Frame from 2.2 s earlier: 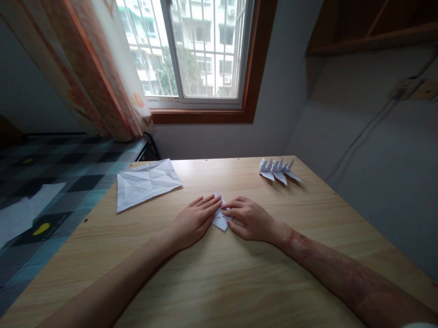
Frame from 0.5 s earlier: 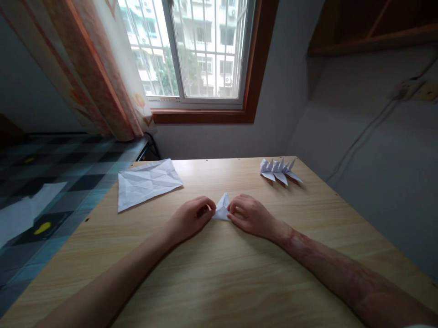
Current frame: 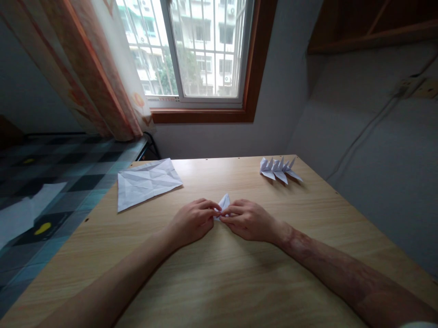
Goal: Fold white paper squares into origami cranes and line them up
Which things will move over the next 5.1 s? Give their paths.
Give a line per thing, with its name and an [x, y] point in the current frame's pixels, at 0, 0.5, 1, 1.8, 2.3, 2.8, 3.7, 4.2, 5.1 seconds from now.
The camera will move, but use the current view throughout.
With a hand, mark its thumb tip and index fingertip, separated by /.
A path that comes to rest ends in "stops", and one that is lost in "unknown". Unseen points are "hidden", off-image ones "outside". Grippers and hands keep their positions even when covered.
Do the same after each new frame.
left hand: [212, 217]/[222, 219] [209, 222]/[220, 222] [213, 238]/[222, 232] [211, 225]/[208, 232] [214, 217]/[218, 215] [216, 217]/[218, 211] [204, 204]/[209, 201] [218, 216]/[218, 205] [218, 215]/[218, 209]
right hand: [227, 223]/[220, 224] [233, 221]/[237, 230] [230, 225]/[234, 230] [238, 221]/[243, 231] [235, 215]/[226, 209] [228, 219]/[225, 206] [231, 212]/[228, 211] [230, 211]/[231, 202] [229, 211]/[232, 204]

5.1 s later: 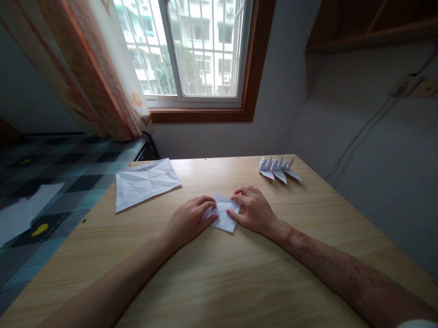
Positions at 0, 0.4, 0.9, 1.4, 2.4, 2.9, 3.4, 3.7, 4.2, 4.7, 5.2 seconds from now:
partly folded white origami paper: [223, 213] [223, 213] [224, 210] [221, 211] [218, 209] [218, 211] [223, 216] [213, 222] [211, 226] [210, 226] [212, 229]
left hand: [217, 215]/[217, 209] [217, 215]/[217, 209] [214, 212]/[214, 215] [210, 218]/[213, 212] [218, 220]/[218, 215] [212, 212]/[211, 218] [214, 213]/[215, 215] [214, 208]/[214, 215] [215, 210]/[212, 217] [216, 211]/[204, 219] [216, 217]/[215, 220]
right hand: [228, 211]/[231, 204] [229, 210]/[230, 205] [236, 207]/[233, 190] [230, 229]/[221, 223] [229, 228]/[223, 218] [231, 221]/[227, 222] [233, 204]/[230, 204] [227, 214]/[225, 217] [227, 224]/[218, 224] [226, 229]/[221, 231] [225, 224]/[228, 223]

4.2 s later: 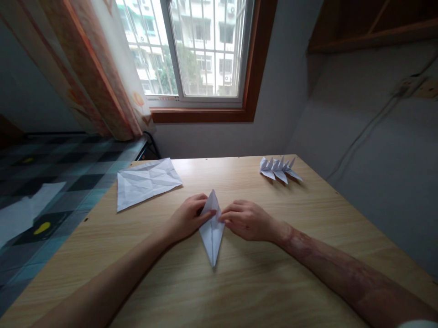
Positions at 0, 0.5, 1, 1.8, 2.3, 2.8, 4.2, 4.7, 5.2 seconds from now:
partly folded white origami paper: [212, 225] [211, 226] [213, 228] [217, 221] [219, 216] [220, 198] [221, 216] [222, 214] [225, 207]
left hand: [216, 210]/[213, 217] [217, 210]/[205, 219] [217, 217]/[216, 220] [207, 223]/[222, 215] [205, 228]/[222, 211] [218, 207]/[221, 207] [213, 209]/[214, 211] [225, 225]/[219, 207] [219, 217]/[223, 209]
right hand: [228, 224]/[219, 224] [227, 228]/[222, 230] [225, 223]/[229, 223] [226, 233]/[220, 214] [229, 211]/[225, 213] [235, 208]/[230, 190] [234, 208]/[231, 197] [233, 210]/[231, 195] [230, 211]/[232, 194]

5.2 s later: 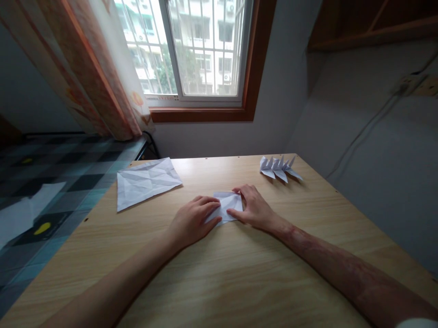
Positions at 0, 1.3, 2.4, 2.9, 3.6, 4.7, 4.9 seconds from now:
partly folded white origami paper: [225, 207] [228, 207] [220, 205] stops
left hand: [220, 217]/[223, 208] [216, 211]/[223, 209] [212, 209]/[216, 210] [215, 217]/[217, 211] [211, 207]/[209, 200] [216, 209]/[215, 203] [217, 208]/[215, 203]
right hand: [230, 210]/[232, 193] [236, 202]/[236, 199] [231, 219]/[219, 213] [226, 229]/[218, 218] [226, 230]/[217, 218] [230, 214]/[221, 203] [228, 218]/[225, 214]

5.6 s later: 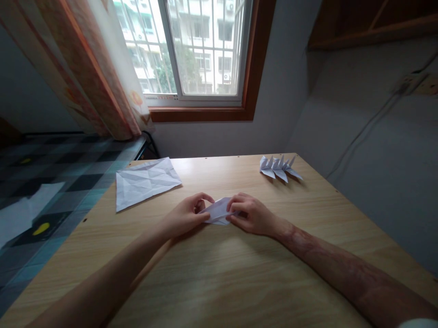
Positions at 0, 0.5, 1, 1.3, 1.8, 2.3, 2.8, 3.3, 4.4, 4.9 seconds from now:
left hand: [211, 216]/[215, 206] [212, 206]/[206, 201] [208, 220]/[213, 222] [216, 224]/[218, 225] [212, 226]/[208, 226] [203, 217]/[200, 218] [199, 206]/[202, 207] [204, 204]/[207, 207] [213, 215]/[221, 208] [210, 208]/[215, 211]
right hand: [228, 219]/[231, 219] [228, 220]/[229, 222] [228, 225]/[227, 228] [228, 224]/[226, 228] [227, 220]/[226, 224] [230, 213]/[219, 212] [232, 211]/[222, 206] [236, 208]/[228, 199] [230, 219]/[227, 222] [231, 221]/[221, 216]

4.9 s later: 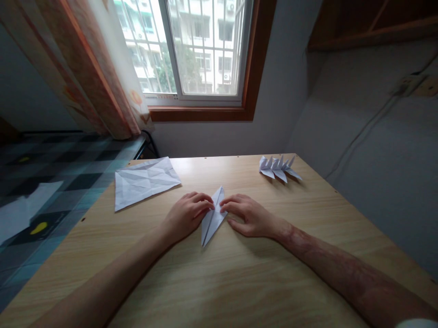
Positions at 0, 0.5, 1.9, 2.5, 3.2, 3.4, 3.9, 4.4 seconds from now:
partly folded white origami paper: [214, 216] [221, 207] [221, 211] [220, 213] [219, 213] [218, 213] [219, 210] [219, 208]
left hand: [209, 208]/[214, 211] [216, 222]/[219, 218] [212, 214]/[217, 211] [213, 215]/[219, 214] [208, 223]/[216, 216] [208, 219]/[216, 215] [206, 217]/[218, 213] [207, 214]/[216, 210]
right hand: [230, 221]/[220, 216] [225, 216]/[228, 218] [228, 214]/[221, 206] [227, 218]/[219, 215] [226, 228]/[220, 216] [228, 227]/[220, 216] [229, 218]/[220, 213] [230, 207]/[226, 207]

